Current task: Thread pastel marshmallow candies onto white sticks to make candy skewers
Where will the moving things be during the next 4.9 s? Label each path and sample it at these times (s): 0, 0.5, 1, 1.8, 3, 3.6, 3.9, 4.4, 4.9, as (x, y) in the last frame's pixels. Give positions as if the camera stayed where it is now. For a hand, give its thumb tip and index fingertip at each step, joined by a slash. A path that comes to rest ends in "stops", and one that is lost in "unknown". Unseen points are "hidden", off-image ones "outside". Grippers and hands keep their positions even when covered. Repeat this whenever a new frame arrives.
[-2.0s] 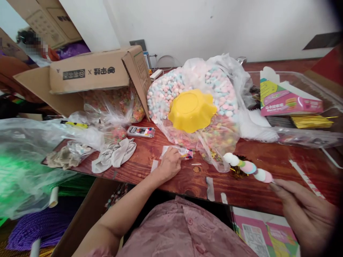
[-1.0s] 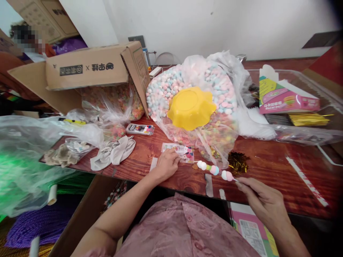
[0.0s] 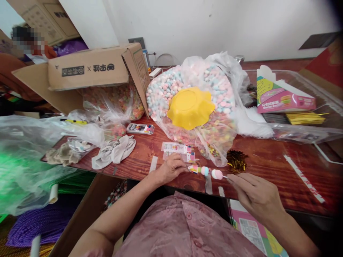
pastel marshmallow skewer: (206, 171) (204, 176) (199, 180) (197, 181) (194, 178) (198, 180) (197, 183) (194, 179) (195, 174)
clear printed candy sleeve: (190, 168) (190, 174) (189, 175) (186, 177) (189, 178) (193, 181) (196, 184) (192, 179) (190, 173)
left hand: (188, 169)/(188, 171) (190, 176)/(190, 174) (190, 178)/(189, 177) (191, 187)/(191, 174) (192, 191)/(188, 181) (197, 196)/(195, 184) (201, 198)/(197, 186) (197, 197)/(194, 183) (185, 175)/(186, 170)
right hand: (237, 182)/(226, 179) (233, 185)/(225, 186) (221, 191)/(216, 195) (217, 193)/(215, 198) (216, 180)/(208, 178) (219, 179)/(215, 184) (211, 185)/(207, 189) (217, 178)/(212, 183) (225, 179)/(221, 186)

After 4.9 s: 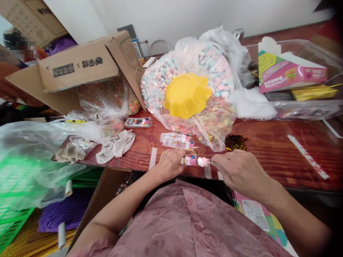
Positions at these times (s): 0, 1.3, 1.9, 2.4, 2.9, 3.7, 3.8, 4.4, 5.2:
pastel marshmallow skewer: (193, 161) (184, 166) (184, 148) (187, 154) (180, 167) hidden hidden hidden (177, 173)
clear printed candy sleeve: (189, 161) (183, 167) (184, 148) (187, 154) (180, 168) hidden hidden hidden (175, 175)
left hand: (184, 163)/(185, 158) (193, 158)/(190, 159) (183, 140)/(181, 147) (186, 151)/(190, 160) (188, 156)/(186, 163) (186, 165)/(182, 172) (184, 163)/(183, 170) (187, 173)/(181, 180) (187, 165)/(185, 169)
right hand: (221, 162)/(218, 169) (203, 154)/(200, 161) (191, 154)/(192, 146) (192, 152)/(188, 153) (190, 151)/(189, 155) (190, 158)/(192, 165) (189, 158)/(192, 165) (190, 168)/(189, 173) (232, 152)/(231, 156)

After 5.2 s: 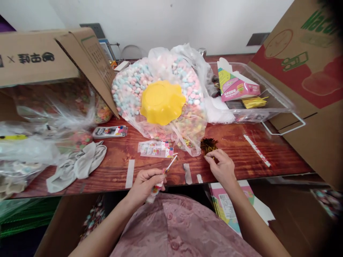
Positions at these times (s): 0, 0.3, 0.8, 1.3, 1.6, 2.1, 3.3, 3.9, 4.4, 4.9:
pastel marshmallow skewer: (158, 187) (161, 190) (163, 189) (161, 184) (164, 185) (167, 182) (158, 196) (152, 215) (159, 181) (164, 148)
clear printed candy sleeve: (156, 190) (159, 192) (161, 192) (160, 186) (163, 187) (165, 184) (155, 197) (150, 214) (158, 180) (164, 146)
gold twist tie: hidden hidden hidden hidden (205, 161) (169, 164) (169, 179) (171, 220) (168, 190) (168, 163)
left hand: (167, 176)/(166, 180) (170, 177)/(170, 181) (171, 177)/(170, 181) (170, 171)/(170, 172) (173, 171)/(172, 174) (177, 170)/(178, 174) (175, 190)/(169, 192) (161, 231)/(165, 221) (155, 191)/(155, 184) (167, 158)/(171, 163)
right hand: (207, 155)/(207, 159) (210, 159)/(210, 163) (209, 157)/(209, 162) (207, 162)/(207, 163) (204, 164)/(205, 170) (179, 169)/(171, 169) (177, 184)/(174, 193) (174, 216)/(169, 215) (171, 186)/(170, 191) (170, 160)/(174, 169)

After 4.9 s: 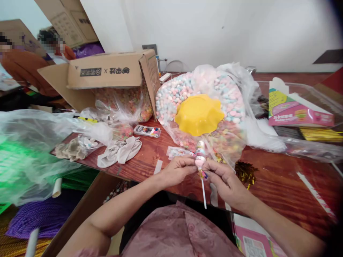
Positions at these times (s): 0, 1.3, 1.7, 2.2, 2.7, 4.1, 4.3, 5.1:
small stack of printed sleeves: (180, 153) (180, 153) (184, 155) (185, 154) (186, 155) (182, 157) (181, 156) (185, 158)
right hand: (206, 171)/(209, 182) (179, 194)/(179, 200) (201, 199)/(197, 203) (219, 194)/(213, 192) (216, 197)/(211, 195) unknown

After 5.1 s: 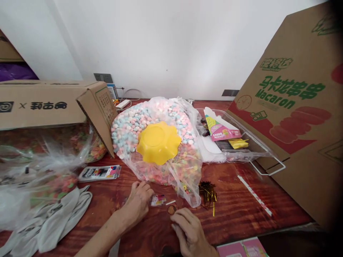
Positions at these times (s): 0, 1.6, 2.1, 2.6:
small stack of printed sleeves: (153, 199) (103, 175) (107, 177) (108, 174)
left hand: (145, 201)/(152, 203) (95, 173)/(102, 174) (101, 173)/(105, 172) (102, 173)/(106, 163)

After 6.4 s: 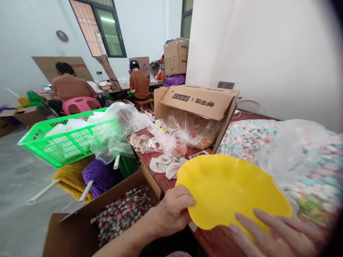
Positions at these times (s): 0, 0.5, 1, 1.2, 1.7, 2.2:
yellow scalloped plastic bowl: (232, 193) (186, 139) (186, 121) (189, 122) stops
clear plastic bag of pastel marshmallows: (284, 163) (284, 163) (284, 163) (284, 163) (325, 195) (330, 212)
left hand: (196, 210)/(201, 209) (168, 150)/(171, 147) (196, 122)/(200, 123) (200, 130)/(203, 137) (263, 184)/(265, 167) (205, 168)/(212, 161)

